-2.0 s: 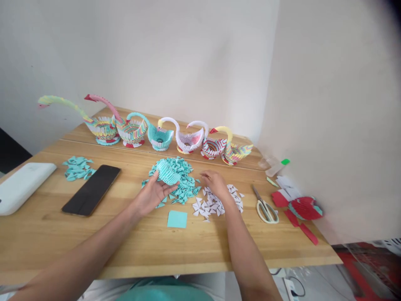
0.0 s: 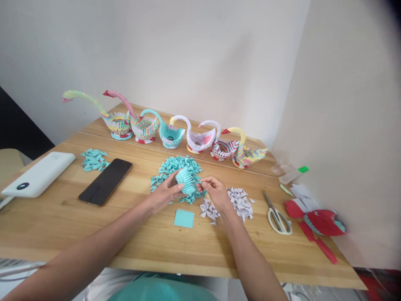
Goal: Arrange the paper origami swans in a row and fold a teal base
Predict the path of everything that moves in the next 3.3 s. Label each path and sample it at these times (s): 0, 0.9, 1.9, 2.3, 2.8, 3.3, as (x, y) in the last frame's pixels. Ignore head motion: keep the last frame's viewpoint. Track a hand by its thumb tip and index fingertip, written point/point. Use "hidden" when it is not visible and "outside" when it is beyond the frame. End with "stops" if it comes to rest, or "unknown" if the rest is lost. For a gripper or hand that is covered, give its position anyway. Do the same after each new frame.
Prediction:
teal origami base: (186, 180) (188, 184) (188, 184) (188, 192) (189, 198) (188, 194)
small folded teal paper piece: (201, 183) (198, 188) (199, 189) (209, 188) (209, 189) (211, 183)
left hand: (185, 183)/(185, 169) (186, 189)/(186, 170) (188, 189)/(186, 170) (184, 202)/(195, 179) (184, 208)/(198, 186) (190, 210)/(194, 179)
right hand: (200, 182)/(199, 184) (196, 187)/(198, 188) (198, 189)/(200, 187) (209, 188)/(211, 185) (208, 188)/(210, 186) (212, 183)/(213, 181)

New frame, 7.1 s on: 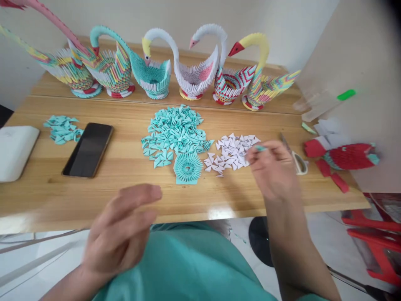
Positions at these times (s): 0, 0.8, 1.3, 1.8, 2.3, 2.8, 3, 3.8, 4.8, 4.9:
small folded teal paper piece: (260, 149) (252, 126) (258, 129) (275, 125) (270, 125) (216, 140) (210, 142) (209, 152) (207, 146) (207, 146)
pile of folded white paper pieces: (231, 153) (244, 155) (250, 152) (262, 149) (266, 154) (261, 149) stops
left hand: (145, 208)/(156, 207) (220, 184)/(221, 160) (238, 165)/(234, 139) (267, 157)/(263, 136) (262, 151)/(262, 134) (213, 136)/(216, 134) (210, 140)/(211, 144) (204, 148)/(205, 155) (203, 144)/(206, 145) (202, 144)/(205, 145)
right hand: (252, 149)/(248, 149) (254, 126)/(254, 126) (259, 129)/(259, 130) (275, 125)/(274, 126) (274, 124)/(272, 125) (216, 141)/(221, 136) (206, 143)/(210, 137) (207, 153)/(208, 144) (205, 144)/(205, 148) (206, 145)/(206, 149)

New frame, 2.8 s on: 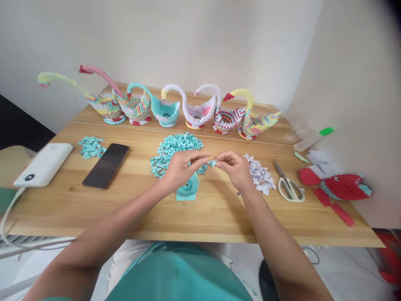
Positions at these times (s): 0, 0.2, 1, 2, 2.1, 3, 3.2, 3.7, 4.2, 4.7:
small folded teal paper piece: (212, 163) (207, 164) (206, 172) (204, 167) (204, 167) (207, 168) (207, 168) (205, 166) (202, 167) (197, 174)
left hand: (209, 159)/(212, 158) (206, 162)/(207, 166) (201, 168)/(203, 174) (200, 165)/(203, 166) (200, 165)/(203, 166) (203, 168)/(204, 170) (203, 168)/(205, 171) (202, 166)/(204, 170) (178, 186)/(175, 167) (184, 191)/(179, 170)
right hand: (212, 163)/(216, 160) (204, 164)/(207, 160) (204, 172)/(206, 165) (202, 165)/(203, 169) (203, 166)/(204, 169) (207, 167)/(206, 172) (206, 168)/(206, 172) (205, 166)/(205, 170) (202, 167)/(203, 168) (197, 174)/(199, 176)

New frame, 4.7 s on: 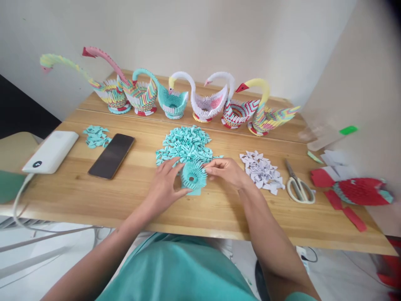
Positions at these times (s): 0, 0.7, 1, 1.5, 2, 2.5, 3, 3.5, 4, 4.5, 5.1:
teal origami base: (194, 176) (199, 155) stops
small folded teal paper piece: (204, 170) (216, 156) (214, 159) (211, 161) (211, 161) (207, 162) (211, 156) (208, 160) (207, 160) hidden hidden
left hand: (189, 186)/(185, 164) (197, 153)/(197, 141) (203, 163)/(196, 140) (203, 165)/(196, 140) (204, 168)/(197, 140) (203, 166)/(195, 141) (198, 155)/(194, 140) (201, 161)/(195, 142) (202, 163)/(195, 143) (199, 158)/(192, 140) (202, 163)/(193, 144)
right hand: (205, 170)/(206, 171) (217, 155)/(215, 157) (214, 158)/(211, 159) (212, 160)/(210, 163) (210, 161)/(210, 165) (205, 162)/(205, 164) (212, 155)/(205, 161) (206, 160)/(204, 162) (206, 160)/(205, 164) (220, 149)/(206, 154) (203, 161)/(202, 159)

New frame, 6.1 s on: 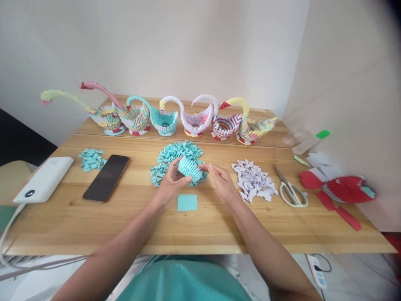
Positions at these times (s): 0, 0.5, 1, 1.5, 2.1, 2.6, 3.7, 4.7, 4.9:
left hand: (193, 176)/(183, 158) (193, 176)/(186, 157) (194, 178)/(187, 156) (192, 175)/(185, 156) (187, 169)/(185, 157) (184, 166)/(188, 165) (194, 174)/(186, 157) (189, 173)/(186, 158) (188, 175)/(185, 158)
right hand: (208, 165)/(196, 168) (205, 166)/(196, 169) (204, 168)/(196, 174) (205, 167)/(196, 171) (206, 167)/(196, 170) (202, 169)/(195, 170) (198, 174)/(193, 169) (203, 171)/(199, 163) (201, 175)/(197, 167)

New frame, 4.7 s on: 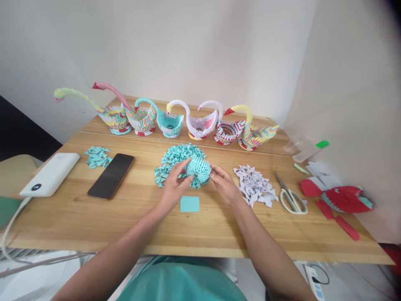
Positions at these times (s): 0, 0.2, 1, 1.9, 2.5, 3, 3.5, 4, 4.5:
left hand: (194, 175)/(190, 160) (193, 176)/(190, 160) (192, 179)/(191, 161) (190, 172)/(191, 160) (197, 180)/(193, 160) (197, 181)/(197, 162) (196, 180)/(196, 163) (197, 180)/(195, 161) (197, 182)/(199, 162)
right hand: (207, 174)/(203, 165) (206, 177)/(202, 169) (212, 175)/(205, 170) (207, 179)/(205, 172) (207, 175)/(202, 164) (202, 179)/(202, 161) (200, 182)/(199, 161) (201, 179)/(199, 162) (201, 179)/(199, 174)

